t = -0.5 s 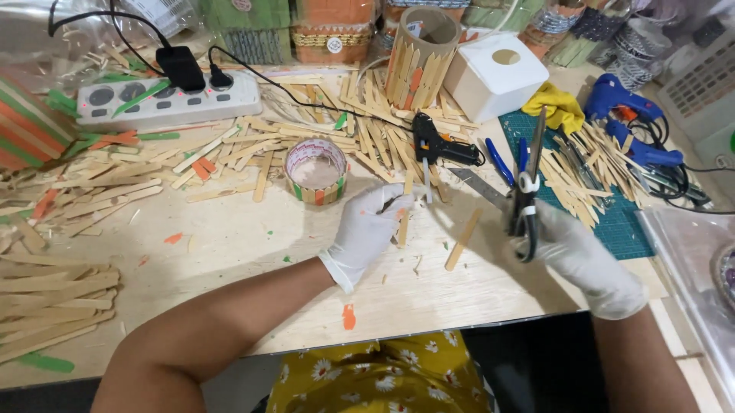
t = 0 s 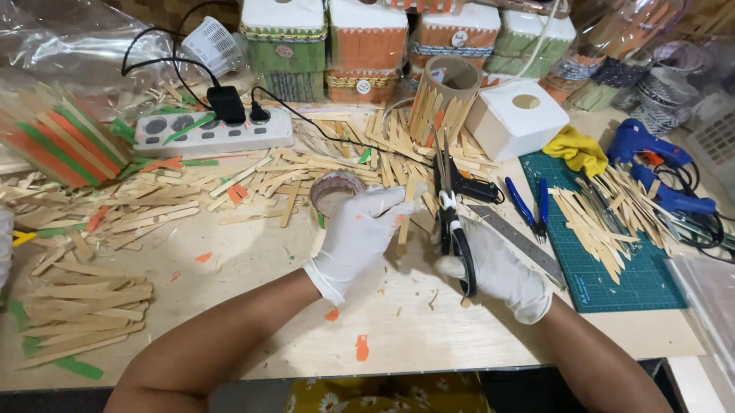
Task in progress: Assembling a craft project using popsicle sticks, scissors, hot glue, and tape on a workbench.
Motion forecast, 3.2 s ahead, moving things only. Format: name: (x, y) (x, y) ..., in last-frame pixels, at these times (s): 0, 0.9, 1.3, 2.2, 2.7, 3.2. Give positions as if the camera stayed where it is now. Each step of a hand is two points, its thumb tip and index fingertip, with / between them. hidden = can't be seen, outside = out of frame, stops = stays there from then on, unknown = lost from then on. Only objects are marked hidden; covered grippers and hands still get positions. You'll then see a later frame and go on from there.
black-handled scissors: (449, 212) (431, 233) (433, 233) (437, 234) (451, 215) (448, 228)
wooden popsicle stick: (408, 209) (409, 229) (410, 230) (412, 239) (417, 216) (404, 206)
left hand: (420, 211)/(411, 191) (420, 220)/(412, 203) (419, 223)/(413, 203) (421, 229)/(415, 209) (406, 210)/(419, 206) (410, 214)/(411, 198)
right hand: (428, 270)/(437, 248) (422, 282)/(435, 268) (426, 287)/(437, 271) (429, 256)/(446, 271) (429, 241)/(443, 256) (445, 267)/(438, 272)

